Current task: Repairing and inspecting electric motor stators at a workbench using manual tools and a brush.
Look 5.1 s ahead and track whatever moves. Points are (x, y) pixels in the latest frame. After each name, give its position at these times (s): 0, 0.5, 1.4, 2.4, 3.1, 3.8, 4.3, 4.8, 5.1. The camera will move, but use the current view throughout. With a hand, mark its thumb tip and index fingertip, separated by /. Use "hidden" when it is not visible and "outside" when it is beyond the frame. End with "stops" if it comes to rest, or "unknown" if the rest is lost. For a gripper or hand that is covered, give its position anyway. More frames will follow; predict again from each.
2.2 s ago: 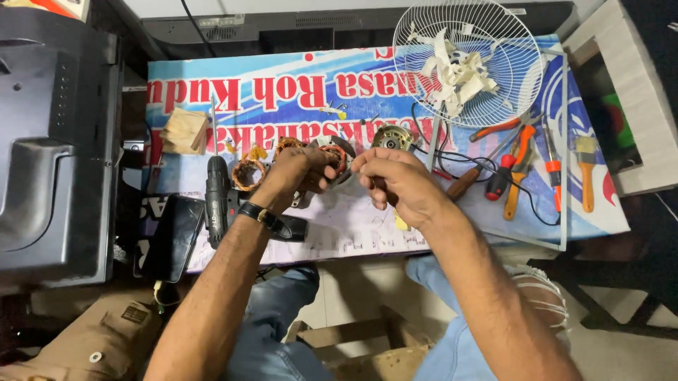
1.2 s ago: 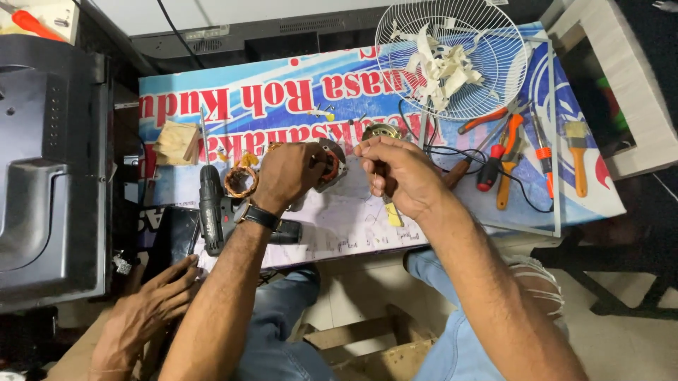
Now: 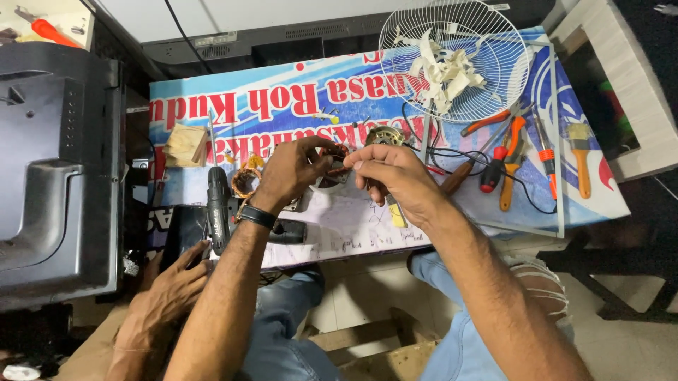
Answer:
left hand: (332, 162)/(336, 148) (328, 143)/(330, 146) (323, 147)/(318, 161) (315, 144)/(317, 157) (327, 155)/(333, 135) (333, 170)/(337, 165) stops
right hand: (356, 166)/(348, 161) (362, 165)/(354, 157) (355, 150)/(353, 145) (338, 148)/(336, 143) (339, 150)/(339, 150) (343, 144)/(339, 144) (342, 146)/(340, 144) (340, 149)/(344, 143) (345, 161)/(336, 156)

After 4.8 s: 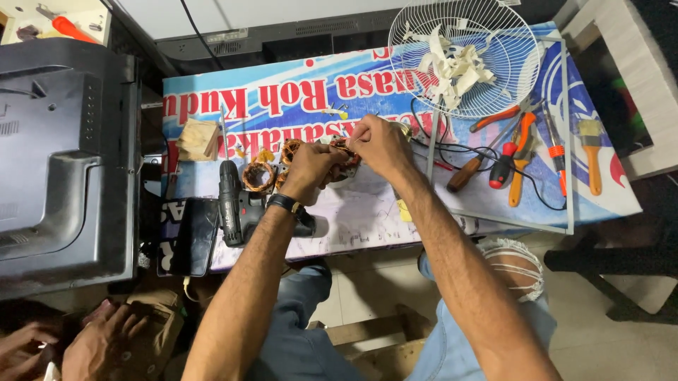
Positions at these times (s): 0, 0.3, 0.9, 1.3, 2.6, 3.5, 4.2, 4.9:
left hand: (345, 157)/(345, 160) (345, 159)/(345, 161) (343, 157)/(342, 161) (342, 156)/(341, 161) (325, 149)/(329, 150) (311, 129)/(316, 135) (281, 116)/(293, 121) (296, 114)/(309, 119)
right hand: (351, 143)/(354, 137) (355, 154)/(346, 150) (349, 150)/(341, 145) (348, 155)/(346, 151) (352, 133)/(347, 139) (353, 154)/(344, 148) (352, 153)/(343, 145) (324, 149)/(318, 145)

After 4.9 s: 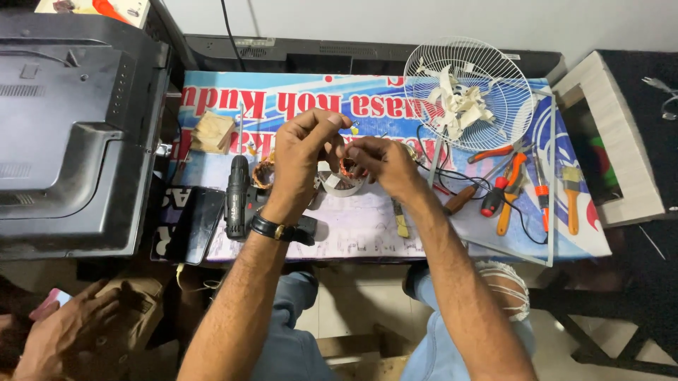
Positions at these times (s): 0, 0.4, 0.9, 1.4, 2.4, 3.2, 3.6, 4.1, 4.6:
left hand: (338, 116)/(346, 122) (358, 178)/(355, 164) (355, 177)/(354, 158) (358, 176)/(358, 160) (353, 171)/(346, 158) (364, 135)/(372, 117) (371, 119)/(370, 114) (367, 124)/(361, 134) (351, 184)/(355, 126)
right hand: (347, 153)/(340, 149) (372, 138)/(363, 144) (372, 137)/(362, 139) (383, 134)/(371, 136) (402, 126)/(390, 125) (392, 138)/(381, 140) (381, 145)/(371, 148) stops

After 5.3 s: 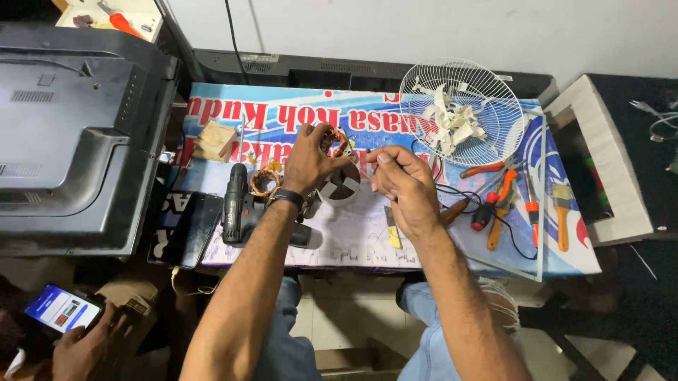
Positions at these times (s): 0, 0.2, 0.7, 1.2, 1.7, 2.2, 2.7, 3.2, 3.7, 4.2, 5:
motor stator with reddish copper windings: (334, 145) (323, 137) (325, 155) (336, 169) (334, 170) (336, 169) (336, 170) (334, 169) (330, 169) (334, 167) (336, 170)
left hand: (352, 165)/(332, 132) (344, 155)/(321, 122) (344, 175)/(322, 149) (348, 192)/(334, 164) (337, 185)/(334, 167) (338, 180)/(336, 170) (337, 169)/(337, 164) (337, 166)/(336, 165) (334, 160)/(329, 172) (332, 155)/(330, 165) (334, 158)/(332, 160)
right hand: (381, 155)/(368, 157) (380, 157)/(368, 159) (377, 159)/(366, 162) (375, 159)/(365, 161) (361, 165)/(353, 166) (349, 159)/(341, 158) (351, 145)/(338, 145) (338, 128)/(326, 124) (340, 174)/(335, 165) (342, 152)/(341, 147) (393, 138)/(393, 134)

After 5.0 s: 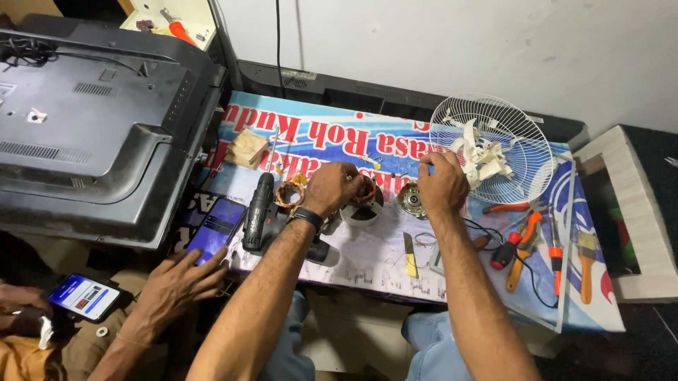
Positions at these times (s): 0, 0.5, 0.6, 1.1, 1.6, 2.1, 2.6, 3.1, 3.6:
right hand: (421, 166)/(421, 163) (384, 162)/(382, 158) (382, 161)/(380, 157) (365, 173)/(363, 169) (368, 173)/(365, 168) (369, 172)/(367, 167) (373, 190)/(370, 188) (367, 188)/(364, 186) (366, 189)/(363, 189)

